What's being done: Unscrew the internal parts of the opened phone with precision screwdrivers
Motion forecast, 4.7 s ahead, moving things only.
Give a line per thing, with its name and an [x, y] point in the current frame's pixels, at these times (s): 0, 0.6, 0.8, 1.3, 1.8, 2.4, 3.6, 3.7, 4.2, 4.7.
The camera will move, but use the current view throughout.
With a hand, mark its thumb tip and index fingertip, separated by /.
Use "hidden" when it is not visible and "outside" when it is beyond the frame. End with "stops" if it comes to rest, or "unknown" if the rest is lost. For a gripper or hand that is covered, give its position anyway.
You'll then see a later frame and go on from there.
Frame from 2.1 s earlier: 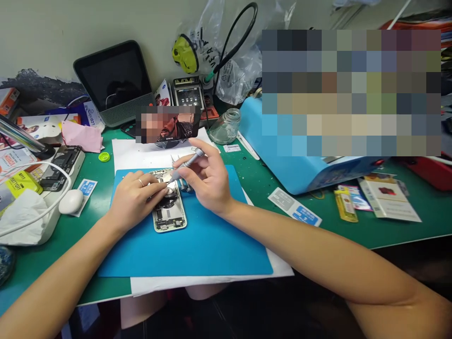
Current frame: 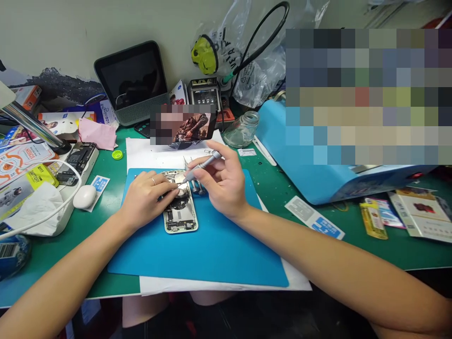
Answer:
light silver precision screwdriver: [201, 166] [202, 166] [202, 167] [202, 168] [201, 168] [201, 169] [178, 220] [178, 220] [177, 220] [176, 224]
left hand: [179, 190]/[177, 189] [180, 191]/[177, 191] [180, 191]/[178, 190] [179, 191]/[177, 191] [179, 191]/[177, 192] [182, 192]/[178, 190] [169, 223]/[155, 223] [168, 223]/[155, 223] [172, 223]/[157, 224] [172, 221]/[155, 224]
right hand: [195, 172]/[206, 145] [195, 173]/[206, 146] [195, 173]/[206, 147] [195, 174]/[207, 147] [193, 175]/[204, 147] [194, 175]/[204, 148] [182, 226]/[180, 207] [181, 227]/[178, 209] [179, 228]/[174, 209] [180, 231]/[168, 214]

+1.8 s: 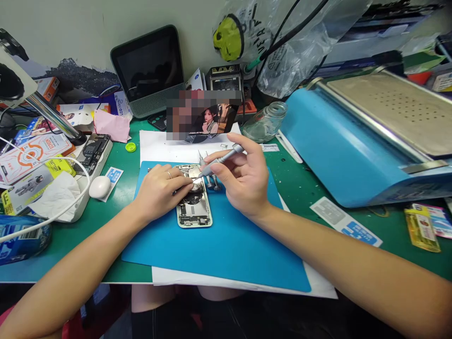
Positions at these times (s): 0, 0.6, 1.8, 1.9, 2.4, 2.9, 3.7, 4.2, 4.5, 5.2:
light silver precision screwdriver: [220, 160] [219, 161] [194, 213] [194, 213] [193, 213] [192, 217] [186, 223] stops
left hand: [193, 184]/[190, 186] [196, 185]/[191, 184] [180, 216]/[167, 216] stops
right hand: [211, 167]/[225, 138] [212, 168]/[224, 139] [197, 220]/[199, 200] [195, 221]/[196, 201] [193, 222]/[192, 202] [195, 225]/[185, 206] [196, 229]/[180, 216] [193, 226]/[178, 215] [194, 229]/[175, 214] [193, 224]/[178, 221]

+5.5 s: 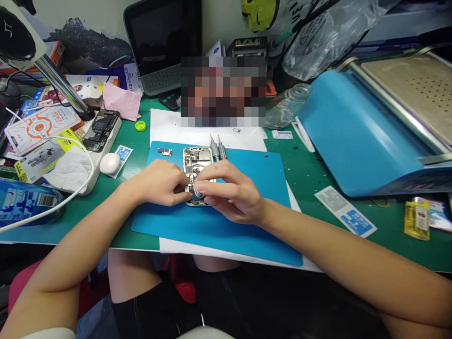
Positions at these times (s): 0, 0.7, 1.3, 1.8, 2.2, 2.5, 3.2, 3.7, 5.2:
light silver precision screwdriver: [198, 193] hidden hidden [243, 137] [240, 151] [229, 152] [227, 154] [229, 153] [229, 149]
right hand: [206, 198]/[193, 191] [202, 200]/[190, 196] [197, 205]/[186, 196] [242, 137]/[228, 132] [232, 154]/[229, 155] [231, 153]/[228, 157] [231, 153]/[224, 153] [229, 151]/[227, 153] [231, 155]/[234, 160]

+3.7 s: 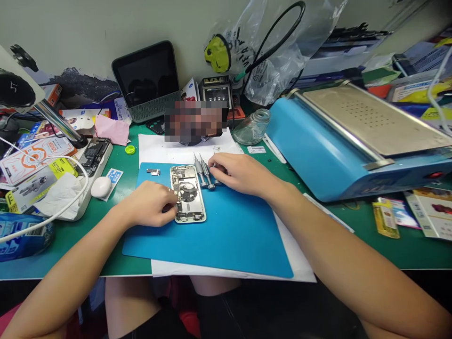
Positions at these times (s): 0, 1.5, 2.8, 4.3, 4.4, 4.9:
right hand: [212, 169]/[211, 171] [214, 173]/[218, 178] [214, 183]/[216, 185] [209, 187]/[214, 187] [209, 187]/[214, 187] [209, 171]/[217, 172]

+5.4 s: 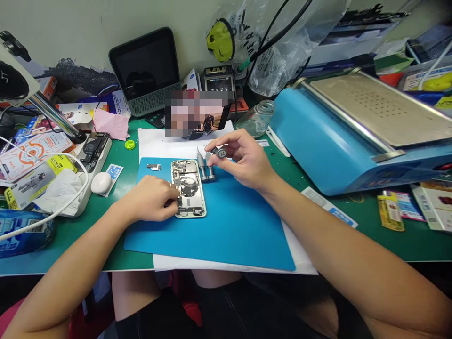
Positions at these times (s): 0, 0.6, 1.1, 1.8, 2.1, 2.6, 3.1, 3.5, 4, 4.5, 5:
dark gray precision screwdriver: [218, 153] [218, 156] [229, 147] [223, 148] [222, 147] [224, 146] [225, 145] [229, 142] [226, 144] [224, 144] [223, 145]
right hand: [210, 160]/[217, 149] [211, 159]/[209, 158] [226, 142]/[229, 128] [215, 151]/[214, 133] [212, 153]/[216, 127] [213, 152]/[218, 125] [215, 150]/[222, 122] [216, 149]/[230, 115] [214, 150]/[224, 119] [212, 151]/[221, 121] [212, 152]/[218, 123]

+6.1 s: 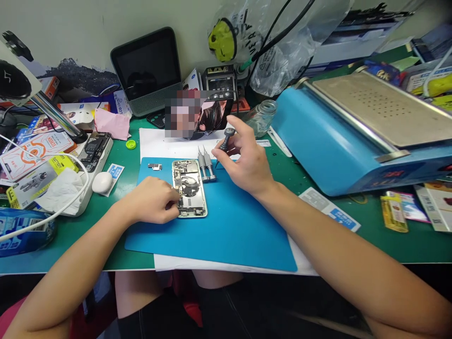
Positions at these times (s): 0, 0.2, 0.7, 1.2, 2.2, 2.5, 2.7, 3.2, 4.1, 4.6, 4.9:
right hand: [214, 153]/[225, 118] [214, 151]/[228, 117] [212, 152]/[218, 126] [211, 153]/[216, 126] [212, 153]/[216, 127] [212, 153]/[216, 127] [211, 153]/[216, 127] [212, 153]/[216, 127] [213, 152]/[223, 121] [215, 151]/[221, 121] [216, 150]/[219, 125]

